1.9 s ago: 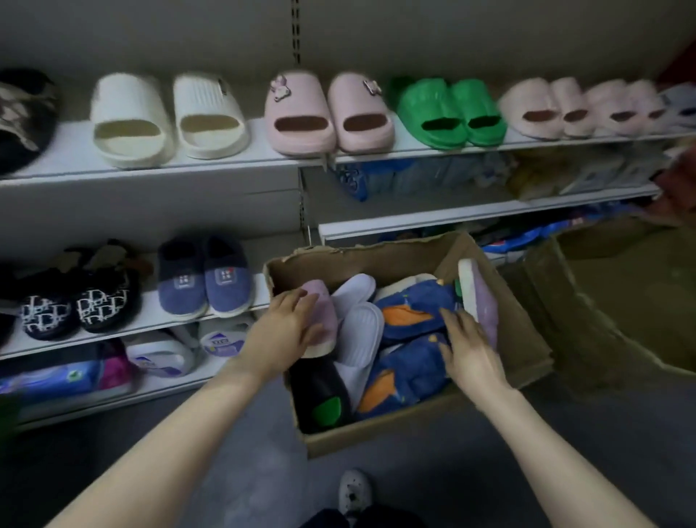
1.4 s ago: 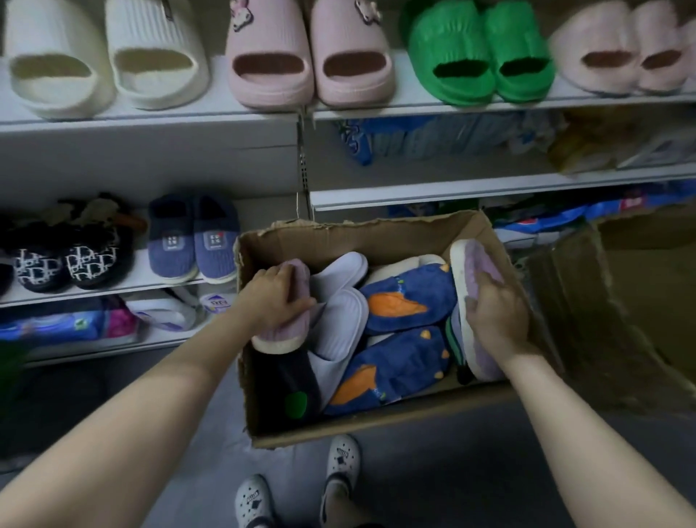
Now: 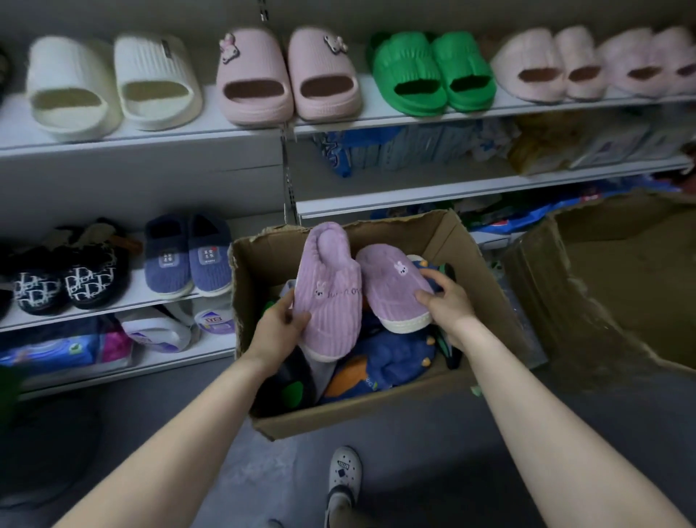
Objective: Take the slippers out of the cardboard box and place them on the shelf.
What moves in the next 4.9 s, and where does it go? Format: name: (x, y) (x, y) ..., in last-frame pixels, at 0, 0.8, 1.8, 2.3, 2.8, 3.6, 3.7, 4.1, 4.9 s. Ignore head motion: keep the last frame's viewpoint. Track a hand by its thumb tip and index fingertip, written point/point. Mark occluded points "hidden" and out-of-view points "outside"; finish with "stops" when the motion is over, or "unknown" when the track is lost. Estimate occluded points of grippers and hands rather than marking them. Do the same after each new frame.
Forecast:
purple plush slipper: (328, 292) outside hidden outside outside stops
purple plush slipper: (394, 287) outside hidden outside outside stops
pale lavender slide sandal: (317, 279) (317, 279) (317, 279) (317, 279) (317, 279) (317, 279) (317, 279) (318, 279) (361, 296)
pale lavender slide sandal: (320, 376) (320, 376) (320, 376) (320, 376) (320, 376) (320, 376) (320, 376) (346, 319) (406, 294)
left hand: (312, 314)/(305, 288) outside unknown
right hand: (416, 291)/(416, 270) (296, 85)/outside unknown

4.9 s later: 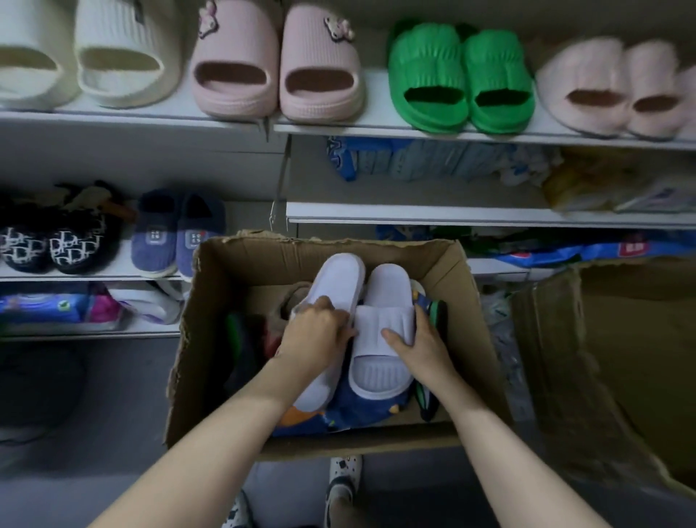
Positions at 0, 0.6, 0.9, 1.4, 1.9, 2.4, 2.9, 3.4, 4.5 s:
pale lavender slide sandal: (329, 327) (321, 348) (295, 357) outside hidden hidden hidden hidden hidden
pale lavender slide sandal: (383, 332) (392, 337) (397, 354) hidden hidden hidden hidden hidden hidden
left hand: (347, 329)/(339, 327) (325, 359)/(298, 312) (295, 366)/(278, 309) unknown
right hand: (383, 328)/(416, 300) (387, 339)/(418, 299) (400, 348)/(430, 313) (458, 233)/(635, 48) unknown

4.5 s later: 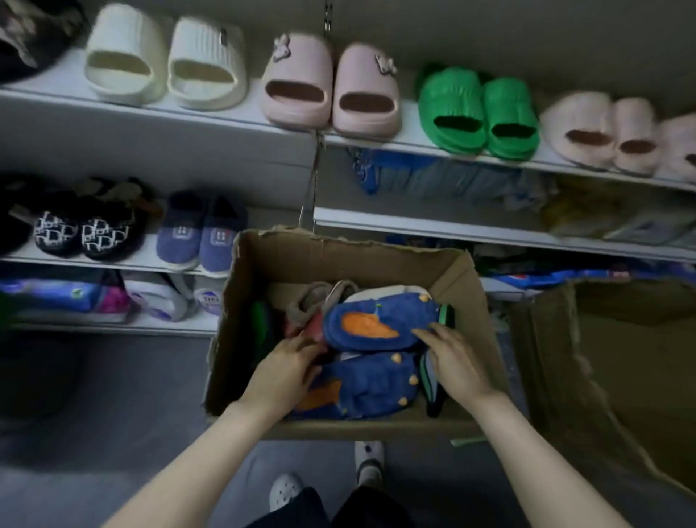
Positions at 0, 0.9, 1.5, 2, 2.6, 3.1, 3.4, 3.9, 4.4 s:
blue and orange plush slipper: (359, 386) (363, 330) (341, 334) (341, 333) (368, 334) (523, 240) hidden outside outside
blue and orange plush slipper: (381, 321) (419, 316) (387, 337) (392, 333) (437, 317) (647, 228) outside outside outside
left hand: (319, 371)/(323, 355) (373, 303)/(364, 306) (337, 360)/(292, 321) (320, 325)/(292, 315) (349, 329)/(332, 279) (449, 211)/(440, 109) unknown
right hand: (434, 348)/(414, 324) (407, 296)/(407, 291) (403, 351)/(408, 323) (401, 328)/(397, 322) (462, 324)/(468, 291) outside outside outside outside

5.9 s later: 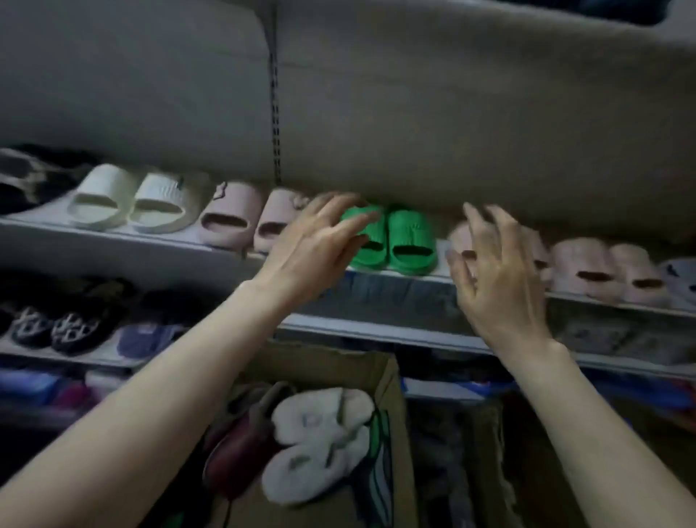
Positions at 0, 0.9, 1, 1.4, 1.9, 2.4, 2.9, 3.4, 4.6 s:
white bunny slipper: (322, 414) (313, 415) (301, 412) (250, 422) (235, 427) (231, 432) (280, 411) (459, 278) outside
white bunny slipper: (315, 466) (315, 466) (315, 466) (314, 466) (289, 456) (294, 446) (348, 429) (581, 303) outside
left hand: (360, 232)/(369, 213) (262, 430)/(264, 399) (275, 413)/(270, 387) (238, 423)/(232, 407) (220, 433)/(209, 414) (212, 444)/(203, 416) (268, 424)/(267, 388) (443, 299)/(421, 232) outside
right hand: (454, 250)/(472, 207) (315, 408)/(322, 411) (307, 407)/(308, 401) (321, 458)/(342, 464) (297, 457)/(295, 432) (295, 457)/(316, 453) (368, 433)/(379, 397) (607, 319)/(610, 274) outside

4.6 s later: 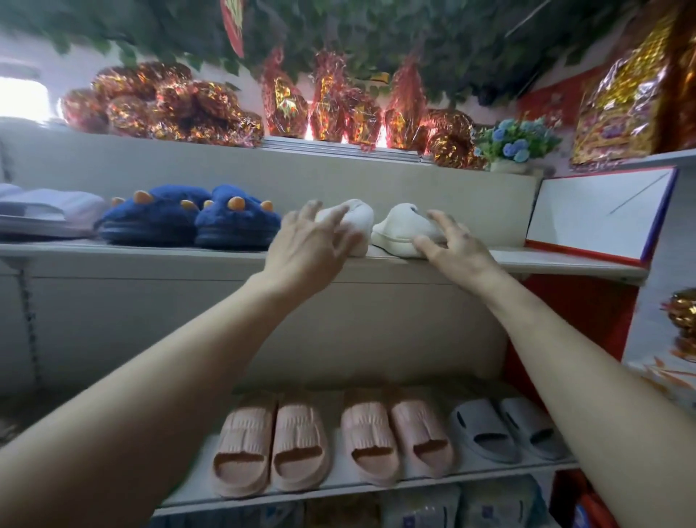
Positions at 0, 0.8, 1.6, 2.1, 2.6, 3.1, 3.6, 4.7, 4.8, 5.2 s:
red fur-lined slipper: outside outside outside outside outside outside outside outside outside (441, 334)
red fur-lined slipper: outside outside outside outside outside outside outside outside outside (605, 314)
left hand: (354, 228)/(346, 207) (322, 286)/(324, 247) outside outside outside outside outside outside outside (434, 369)/(413, 283)
right hand: (414, 237)/(424, 212) (397, 270)/(404, 239) outside outside outside outside outside outside outside (641, 310)/(624, 275)

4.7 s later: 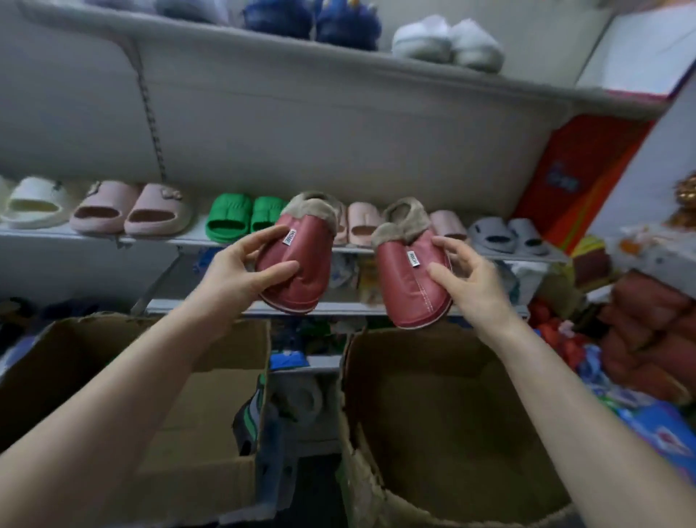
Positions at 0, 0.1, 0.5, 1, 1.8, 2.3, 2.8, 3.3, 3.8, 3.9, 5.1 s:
red fur-lined slipper: (301, 253) (342, 212) (528, 72) (592, 47) (556, 52) (554, 60) hidden hidden hidden hidden hidden
red fur-lined slipper: (411, 263) (459, 228) (619, 91) (640, 55) (578, 61) (600, 65) hidden hidden hidden hidden hidden
black and green slide sandal: (77, 440) (77, 440) (77, 440) (77, 440) (77, 440) (77, 440) (77, 440) (77, 440) (84, 441) (86, 452) (155, 436)
black and green slide sandal: (250, 416) (250, 416) (250, 416) (250, 416) (250, 416) (250, 416) (250, 416) (250, 416) (248, 417) (224, 407) (195, 409)
left hand: (298, 268)/(292, 227) (338, 229)/(329, 188) (516, 92)/(512, 45) (594, 53)/(578, 54) (558, 77)/(552, 59) (497, 148)/(496, 127) (318, 314)/(314, 302) (91, 455)/(96, 434) (82, 425)/(87, 402) (79, 434)/(85, 413) (135, 417)/(130, 403)
right hand: (427, 264)/(429, 237) (476, 231)/(479, 204) (644, 92)/(644, 70) (662, 35)/(635, 50) (575, 75)/(575, 57) (556, 130)/(555, 109) (369, 305)/(362, 287) (207, 403)/(205, 382) (229, 419)/(231, 418) (210, 408)/(210, 402) (186, 409)/(212, 381)

